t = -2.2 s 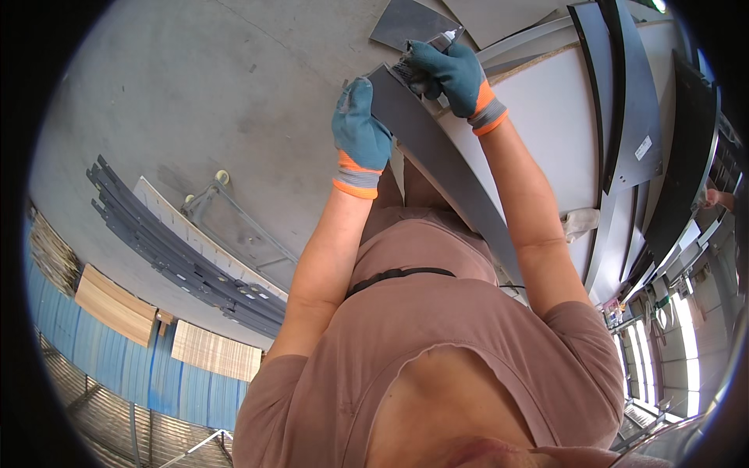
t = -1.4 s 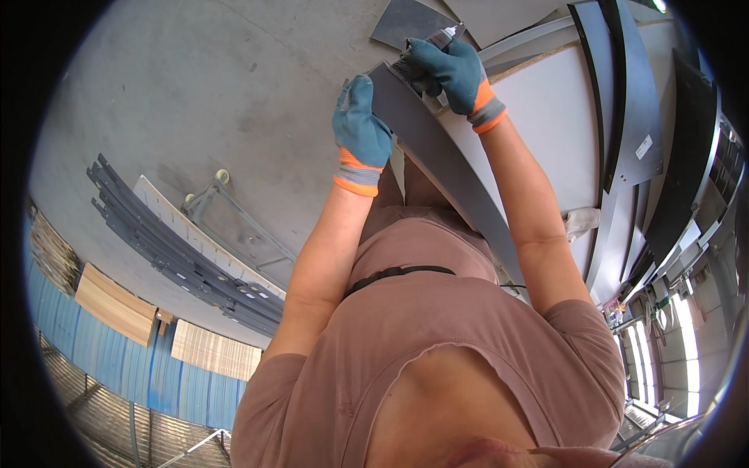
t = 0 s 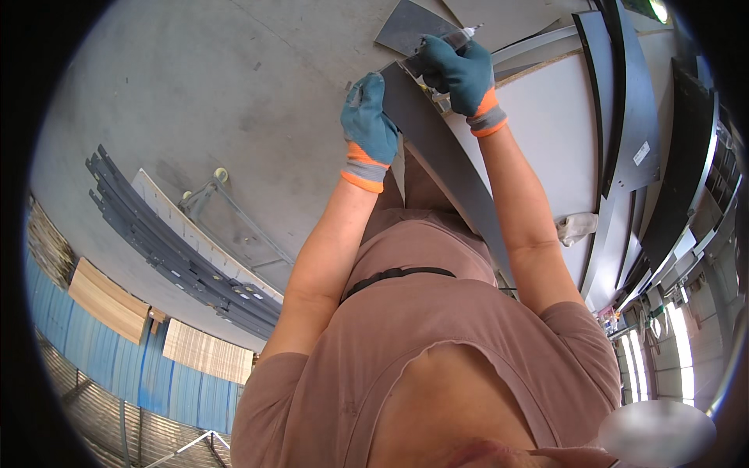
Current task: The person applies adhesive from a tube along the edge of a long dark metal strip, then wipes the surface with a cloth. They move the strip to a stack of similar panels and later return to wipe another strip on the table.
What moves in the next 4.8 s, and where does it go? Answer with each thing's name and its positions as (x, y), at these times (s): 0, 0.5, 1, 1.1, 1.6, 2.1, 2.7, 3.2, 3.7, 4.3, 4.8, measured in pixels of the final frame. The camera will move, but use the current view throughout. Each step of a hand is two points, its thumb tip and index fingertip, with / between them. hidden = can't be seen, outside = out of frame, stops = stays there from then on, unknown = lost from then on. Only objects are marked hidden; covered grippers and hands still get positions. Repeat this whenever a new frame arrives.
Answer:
dark adhesive tube with white nozzle: (445, 47) (444, 45) (452, 114) (454, 116) (464, 63) (440, 53) (437, 52) (449, 46) (429, 40) (424, 32) (429, 71)
left hand: (375, 80)/(383, 75) (373, 79)/(382, 74) (375, 80)/(383, 74) (375, 79)/(382, 73) (371, 79)/(381, 73) (377, 79)/(384, 74) (376, 79)/(383, 74) (376, 79)/(383, 73) (375, 79)/(382, 73) (377, 79)/(383, 74) (376, 60)/(372, 54)
right hand: (424, 43)/(423, 55) (428, 39)/(431, 44) (436, 99)/(438, 81) (437, 107)/(438, 87) (444, 67)/(439, 61) (432, 46)/(421, 51) (426, 48)/(419, 57) (437, 47)/(426, 52) (417, 39)/(412, 42) (418, 33)/(411, 29) (419, 70)/(414, 27)

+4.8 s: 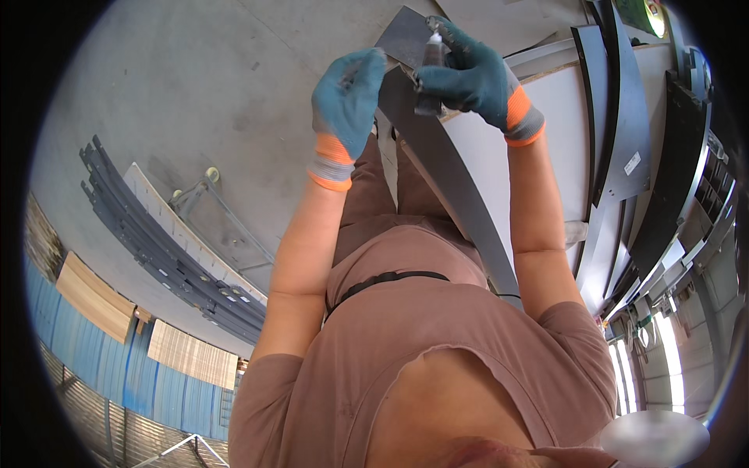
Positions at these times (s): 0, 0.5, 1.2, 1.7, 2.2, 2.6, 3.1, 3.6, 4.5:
dark adhesive tube with white nozzle: (431, 77) (417, 100) (424, 135) (469, 63) (456, 87) (447, 92) stops
left hand: (380, 64)/(376, 58) (410, 77)/(418, 81) (408, 113)/(423, 100) (373, 97)/(369, 92) (381, 85)/(371, 74) (384, 86)/(372, 76) stops
right hand: (421, 76)/(418, 34) (405, 115)/(416, 29) (428, 116)/(402, 89) (442, 70)/(432, 59) (428, 81)/(426, 71) (420, 85)/(418, 74) stops

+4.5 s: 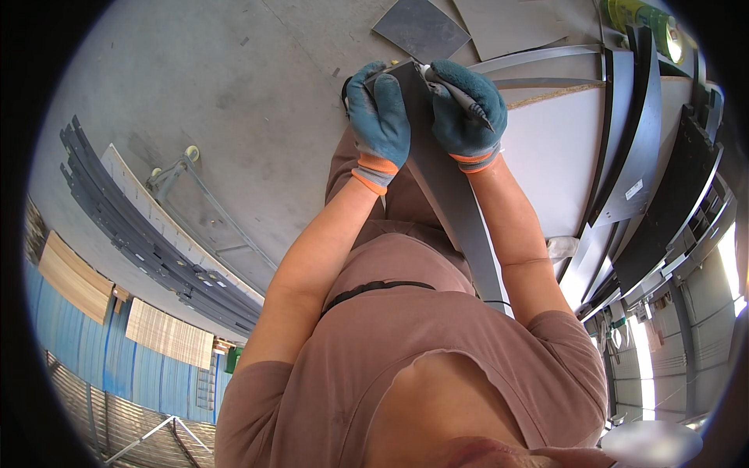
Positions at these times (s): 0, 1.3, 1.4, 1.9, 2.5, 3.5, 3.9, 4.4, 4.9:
dark adhesive tube with white nozzle: (462, 99) (464, 103) (465, 103) (466, 104) (468, 107) (472, 111) (473, 112) (477, 114) (514, 89)
right hand: (432, 87)/(430, 74) (435, 89)/(434, 76) (435, 89)/(434, 76) (437, 89)/(436, 78) (438, 93)/(439, 82) (444, 98)/(442, 88) (444, 99)/(444, 91) (448, 100)/(447, 92) (499, 79)/(484, 72)

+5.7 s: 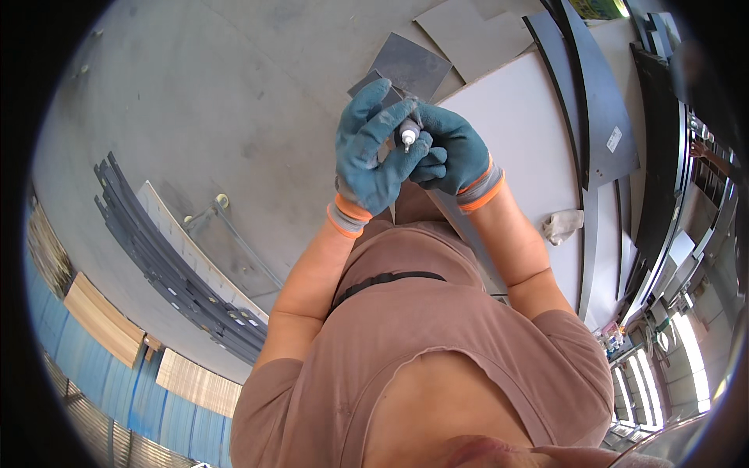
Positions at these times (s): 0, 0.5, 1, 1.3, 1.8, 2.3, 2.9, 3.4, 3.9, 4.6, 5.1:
dark adhesive tube with white nozzle: (410, 126) (378, 137) (426, 93) (417, 72) (403, 57) (398, 60) (395, 59) (378, 24) (417, 37) (421, 55) (440, 68)
left hand: (411, 135)/(405, 102) (399, 139)/(390, 124) (391, 123)/(366, 109) (380, 114)/(360, 104) (383, 113)/(383, 109) (385, 115)/(383, 112) (386, 115)/(385, 112) (385, 115)/(386, 112) (386, 116)/(385, 112) (384, 115)/(382, 113) (397, 100)/(343, 75)
right hand: (418, 99)/(406, 121) (418, 138)/(415, 110) (419, 103)/(411, 90) (408, 79)/(406, 72) (392, 66)/(391, 64) (388, 69)/(387, 64) (386, 69)/(385, 63) (373, 40)/(374, 29) (410, 38)/(406, 32) (425, 43)/(411, 47) (447, 57)/(432, 59)

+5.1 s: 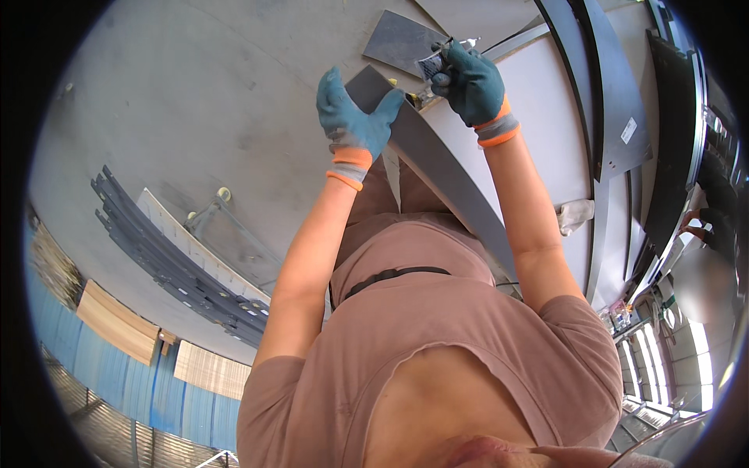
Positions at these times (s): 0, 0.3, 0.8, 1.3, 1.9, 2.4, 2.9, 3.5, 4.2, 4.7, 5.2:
dark adhesive tube with white nozzle: (444, 57) (448, 67) (411, 62) (394, 62) (391, 63) (387, 64) (406, 52) (379, 65) (364, 27) (370, 55) (383, 46)
left hand: (397, 94)/(334, 70) (304, 64)/(272, 69) (344, 79)/(352, 78) (330, 78)/(348, 85) (330, 80)/(345, 80) unknown
right hand: (450, 45)/(434, 47) (453, 55)/(441, 60) (409, 47)/(404, 60) (394, 50)/(384, 60) (390, 50)/(381, 61) (385, 51)/(375, 63) (402, 47)/(395, 49) (372, 82)/(367, 65) (359, 44)/(348, 30) (365, 68)/(359, 55) (373, 57)/(363, 43)

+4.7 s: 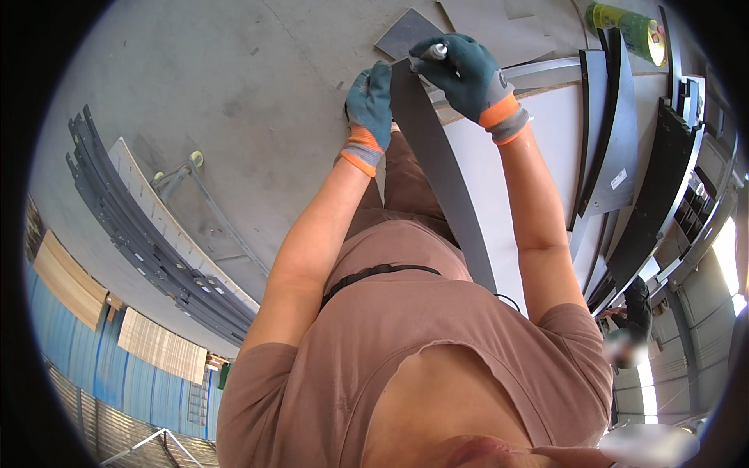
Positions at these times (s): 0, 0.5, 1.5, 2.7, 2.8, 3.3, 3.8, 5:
dark adhesive tube with white nozzle: (429, 55) (449, 52) (426, 53) (452, 68) (450, 63) (466, 29) (512, 160) (453, 340)
left hand: (382, 67)/(388, 84) (381, 66)/(389, 83) (385, 66)/(391, 79) (379, 66)/(386, 82) (379, 66)/(386, 81) (375, 65)/(384, 75) (368, 96)/(349, 85) (466, 282)/(484, 279)
right hand: (421, 66)/(419, 52) (434, 59)/(432, 43) (419, 57)/(416, 43) (448, 71)/(440, 63) (443, 66)/(435, 60) (461, 34)/(456, 27) (520, 158)/(516, 145) (456, 343)/(457, 341)

